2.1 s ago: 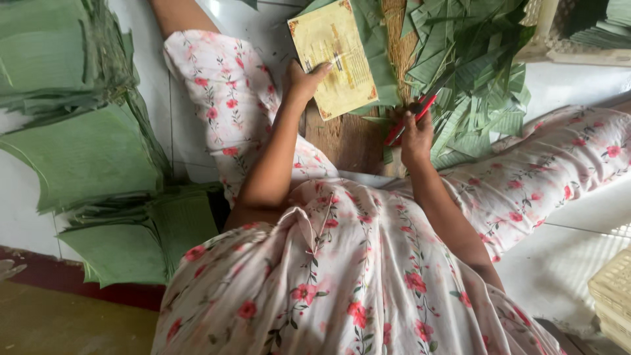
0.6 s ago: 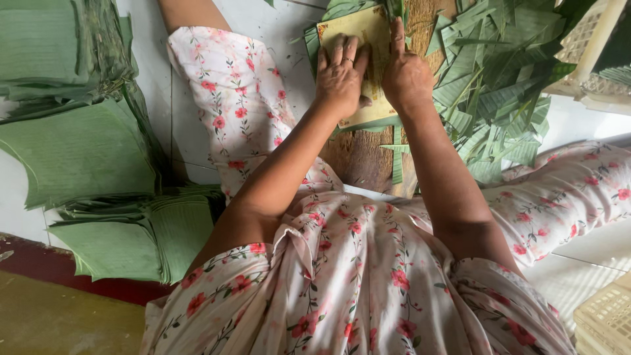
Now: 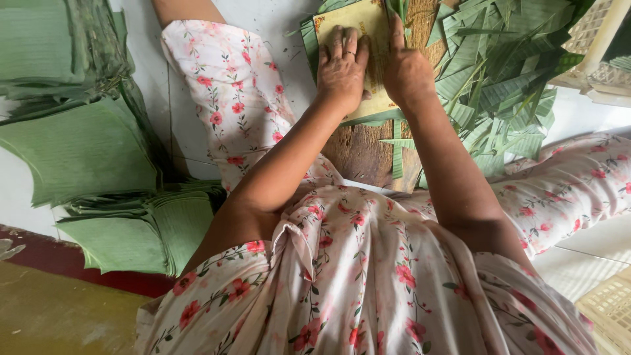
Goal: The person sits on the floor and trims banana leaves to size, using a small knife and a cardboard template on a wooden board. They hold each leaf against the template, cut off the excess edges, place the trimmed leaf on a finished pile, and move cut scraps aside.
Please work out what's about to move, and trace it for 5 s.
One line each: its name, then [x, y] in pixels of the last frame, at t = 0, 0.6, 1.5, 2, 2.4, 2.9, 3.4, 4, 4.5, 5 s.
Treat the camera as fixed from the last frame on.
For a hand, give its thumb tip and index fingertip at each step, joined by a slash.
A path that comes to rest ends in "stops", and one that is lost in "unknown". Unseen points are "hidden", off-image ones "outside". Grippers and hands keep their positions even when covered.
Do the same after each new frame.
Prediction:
yellow cardboard template: [355, 59] [360, 60] [356, 57] [355, 58] [359, 56] [359, 52] [358, 54] [443, 46] [477, 67] [385, 121]
red-handled knife: [393, 14] [406, 95] [397, 9] [401, 41] [412, 128] [402, 45] [394, 47] [483, 31] [519, 67] [448, 127]
small stack of banana leaf sheets: [353, 59] [353, 59] [353, 59] [353, 59] [353, 59] [344, 53] [342, 58] [275, 45] [362, 84] [348, 74]
left hand: [366, 95]/[363, 37] [367, 88]/[363, 25] [366, 96]/[360, 39] [368, 94]/[361, 35] [369, 84]/[362, 26] [331, 62]/[310, 44] [325, 65]/[315, 55] [262, 51]/[235, 20] [355, 61]/[354, 45] [339, 40]/outside
right hand: [392, 61]/[405, 13] [405, 138]/[412, 99] [395, 55]/[406, 6] [399, 82]/[409, 37] [410, 159]/[421, 124] [392, 71]/[408, 50] [371, 80]/[406, 59] [467, 62]/[486, 58] [506, 93]/[518, 89] [430, 141]/[440, 133]

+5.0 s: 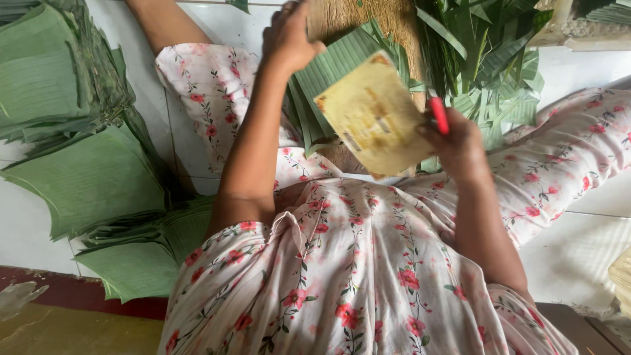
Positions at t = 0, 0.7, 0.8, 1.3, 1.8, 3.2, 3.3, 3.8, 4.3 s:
yellow cardboard template: [376, 114] [350, 79] [349, 80] [348, 82] [346, 82] [350, 78] [351, 79] [395, 63] [483, 75]
red-handled knife: [438, 110] [435, 74] [407, 79] [372, 50] [370, 47] [401, 93] [406, 94] [464, 103] [538, 134]
small stack of banana leaf sheets: [333, 77] [344, 82] [343, 85] [338, 86] [338, 86] [321, 93] [320, 94] [327, 90] [344, 81]
left hand: [320, 46]/outside [342, 108]/[343, 53] [340, 110]/[342, 55] [330, 106]/[343, 54] [329, 104]/[342, 57] [312, 75]/[301, 34] [313, 76]/[301, 36] [314, 72]/[298, 45] [334, 70]/[323, 45]
right hand: [423, 127]/[431, 118] [425, 108]/[438, 79] [409, 111]/[423, 80] [380, 87]/[384, 48] [381, 80]/[379, 41] [391, 113]/[406, 105] [390, 115]/[408, 107] [430, 120]/[434, 116] [491, 137]/[502, 139]

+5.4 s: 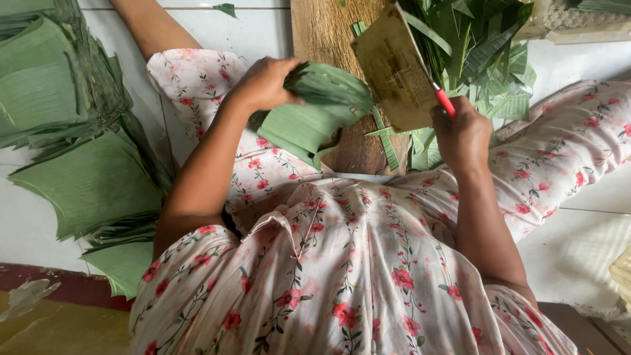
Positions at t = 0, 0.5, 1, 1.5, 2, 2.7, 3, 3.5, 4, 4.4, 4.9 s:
yellow cardboard template: [396, 69] [444, 65] [443, 69] [381, 56] [348, 47] [347, 53] [348, 54] [346, 52] [346, 51] [357, 44] [363, 44]
red-handled knife: [443, 98] [479, 101] [487, 99] [455, 90] [397, 70] [389, 28] [389, 27] [386, 62] [391, 112] [385, 138] [389, 140]
small stack of banana leaf sheets: [315, 106] [295, 43] [323, 48] [300, 51] [300, 51] [300, 51] [300, 51] [300, 51] [300, 51] [303, 56] [309, 59]
left hand: [302, 102]/[300, 65] [260, 30]/[251, 11] [311, 67]/[297, 69] [304, 108]/[299, 99] [344, 88]/[347, 34] [349, 100]/[346, 46] [351, 101]/[349, 45] [351, 93]/[349, 37] [351, 87]/[348, 30] [331, 47]/[286, 25] [324, 55]/[318, 46]
right hand: [440, 109]/[452, 109] [476, 113]/[487, 119] [485, 111]/[488, 116] [428, 107]/[429, 102] [388, 94]/[392, 89] [391, 69]/[401, 22] [391, 66]/[402, 25] [388, 97]/[396, 59] [397, 142]/[403, 107] [406, 152]/[400, 131] [369, 93]/[367, 67]

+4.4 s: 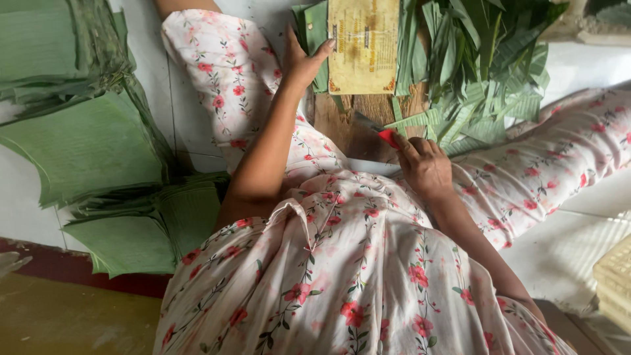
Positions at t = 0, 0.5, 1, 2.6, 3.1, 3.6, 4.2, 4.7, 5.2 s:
yellow cardboard template: [363, 41] [370, 41] [377, 42] [361, 38] stops
small stack of banana leaf sheets: [317, 44] [323, 48] [324, 31] hidden hidden hidden hidden hidden hidden
pile of banana leaf scraps: [481, 71] [481, 71] [481, 71] [481, 71] [481, 71] [481, 71] [493, 55] [491, 58] [503, 57]
left hand: [337, 40]/[293, 14] [330, 48]/[323, 38] [309, 50]/[297, 29] [327, 57]/[311, 29] [323, 61]/[306, 33] [331, 59]/[313, 32] [342, 44]/[333, 9] [334, 47]/[336, 11] [333, 48]/[334, 16]
right hand: [402, 152]/[399, 130] [372, 91]/[373, 64] [370, 88]/[376, 57] unknown

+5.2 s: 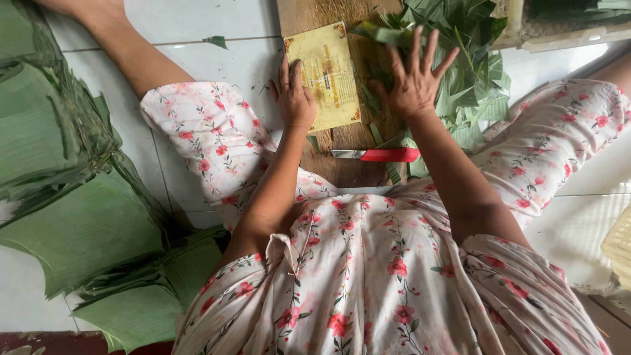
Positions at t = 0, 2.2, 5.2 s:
pile of banana leaf scraps: [456, 69] [445, 101] [528, 63]
left hand: [304, 86]/[299, 59] [296, 91]/[290, 65] [332, 46]/[316, 23]
right hand: [379, 82]/[395, 43] [465, 53]/[500, 23] unknown

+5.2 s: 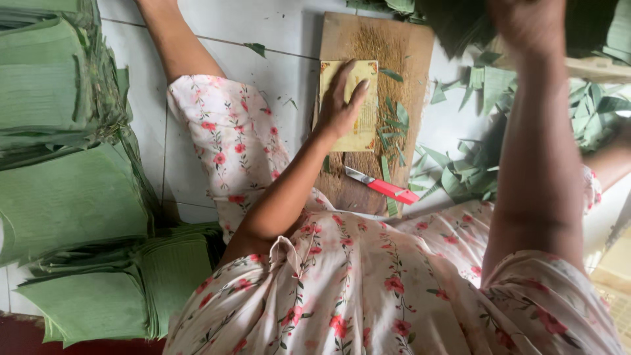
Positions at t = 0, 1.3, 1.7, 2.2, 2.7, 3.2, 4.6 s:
red-handled knife: [383, 186] [383, 186] [383, 186] [383, 186] [383, 186] [383, 186] [450, 169]
large stack of untrimmed banana leaves: hidden [422, 146] [402, 142] [371, 128] [354, 100] [353, 98] hidden
left hand: [363, 82]/[352, 59] [375, 152]/[374, 102] [365, 132]/[375, 116] [362, 126]/[364, 121] [338, 96]/[341, 85] [235, 93]/[242, 79] unknown

